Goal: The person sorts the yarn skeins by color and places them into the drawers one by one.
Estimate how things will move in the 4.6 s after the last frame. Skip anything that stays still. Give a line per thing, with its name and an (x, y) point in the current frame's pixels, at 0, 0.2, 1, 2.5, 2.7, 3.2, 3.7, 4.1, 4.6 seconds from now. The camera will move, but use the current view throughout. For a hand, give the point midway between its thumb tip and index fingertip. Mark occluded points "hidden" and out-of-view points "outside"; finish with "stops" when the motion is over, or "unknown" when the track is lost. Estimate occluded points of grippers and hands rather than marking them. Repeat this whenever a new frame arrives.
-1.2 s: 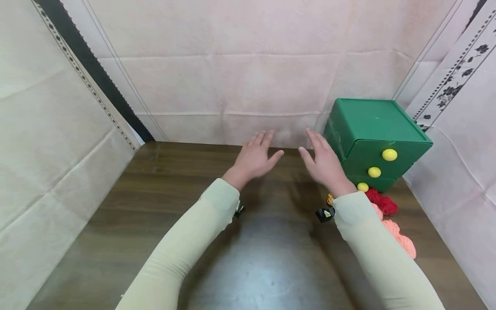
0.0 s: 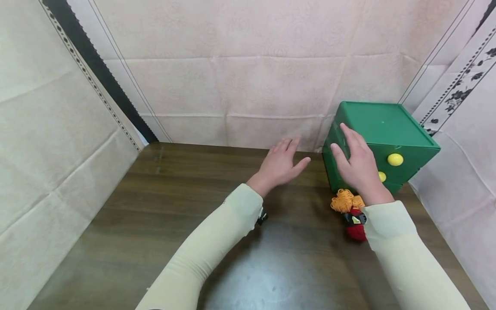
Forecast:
left hand: (303, 147) (306, 148) (322, 148) (353, 144) unknown
right hand: (335, 133) (339, 132) (367, 129) (419, 137) (422, 140) (425, 141) (416, 142) (415, 146) (411, 146)

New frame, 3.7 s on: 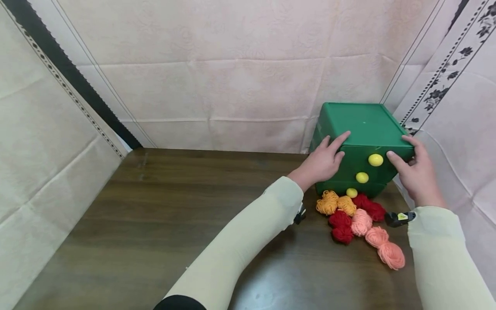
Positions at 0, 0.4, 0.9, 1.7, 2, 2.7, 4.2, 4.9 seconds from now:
green three-drawer cabinet: (362, 146) (361, 146) (358, 145) (340, 141) (331, 140) (305, 142) (265, 143) (266, 143)
green drawer with yellow knob: (374, 158) (373, 156) (367, 155) (350, 150) (340, 149) (312, 150) (269, 151) (269, 151)
left hand: (346, 141) (345, 144) (340, 143) (321, 138) (311, 137) (282, 138) (239, 139) (239, 139)
right hand: (396, 142) (395, 146) (391, 146) (375, 140) (365, 139) (337, 139) (294, 141) (297, 142)

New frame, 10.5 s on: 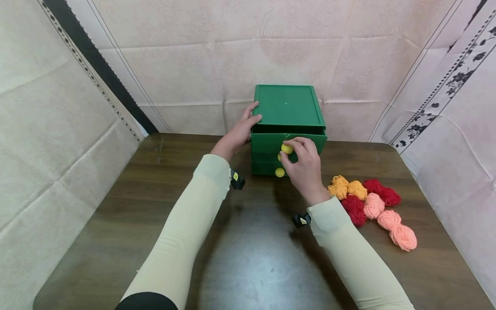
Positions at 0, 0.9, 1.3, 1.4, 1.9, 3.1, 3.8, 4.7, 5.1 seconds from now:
right hand: (281, 148) (281, 153) (280, 154) (280, 154) (281, 157) (288, 162) (305, 169) (320, 177) (327, 180)

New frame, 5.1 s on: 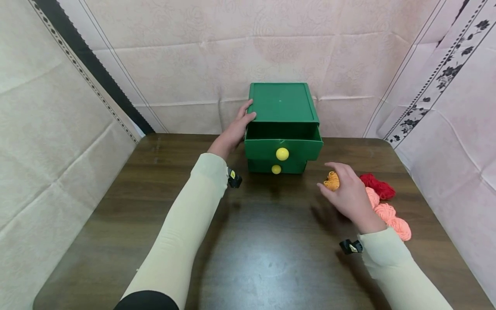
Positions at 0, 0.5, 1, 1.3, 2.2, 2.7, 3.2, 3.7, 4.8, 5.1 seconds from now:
red yarn skein: (347, 204) (347, 204) (347, 204) (347, 204) (347, 204) (345, 200) (345, 202) (346, 200) (346, 181) (344, 176)
right hand: (321, 176) (330, 179) (335, 185) (337, 188) (341, 195) (340, 199) (341, 201) (344, 200) (344, 181) (344, 175)

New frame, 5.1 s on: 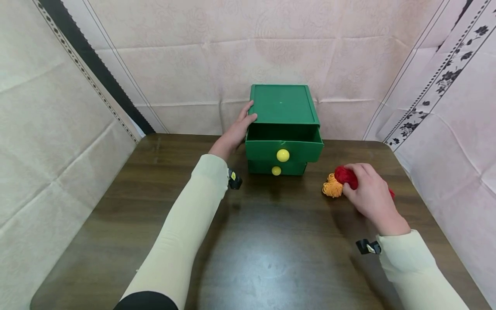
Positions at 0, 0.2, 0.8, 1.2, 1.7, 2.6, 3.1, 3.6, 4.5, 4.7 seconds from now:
red yarn skein: (347, 177) (346, 174) (347, 164) (348, 159) (348, 154) (342, 143) (335, 138) (330, 133) (314, 129) (310, 129)
right hand: (344, 177) (343, 174) (344, 163) (346, 158) (346, 152) (339, 141) (333, 135) (326, 130) (310, 128) (307, 129)

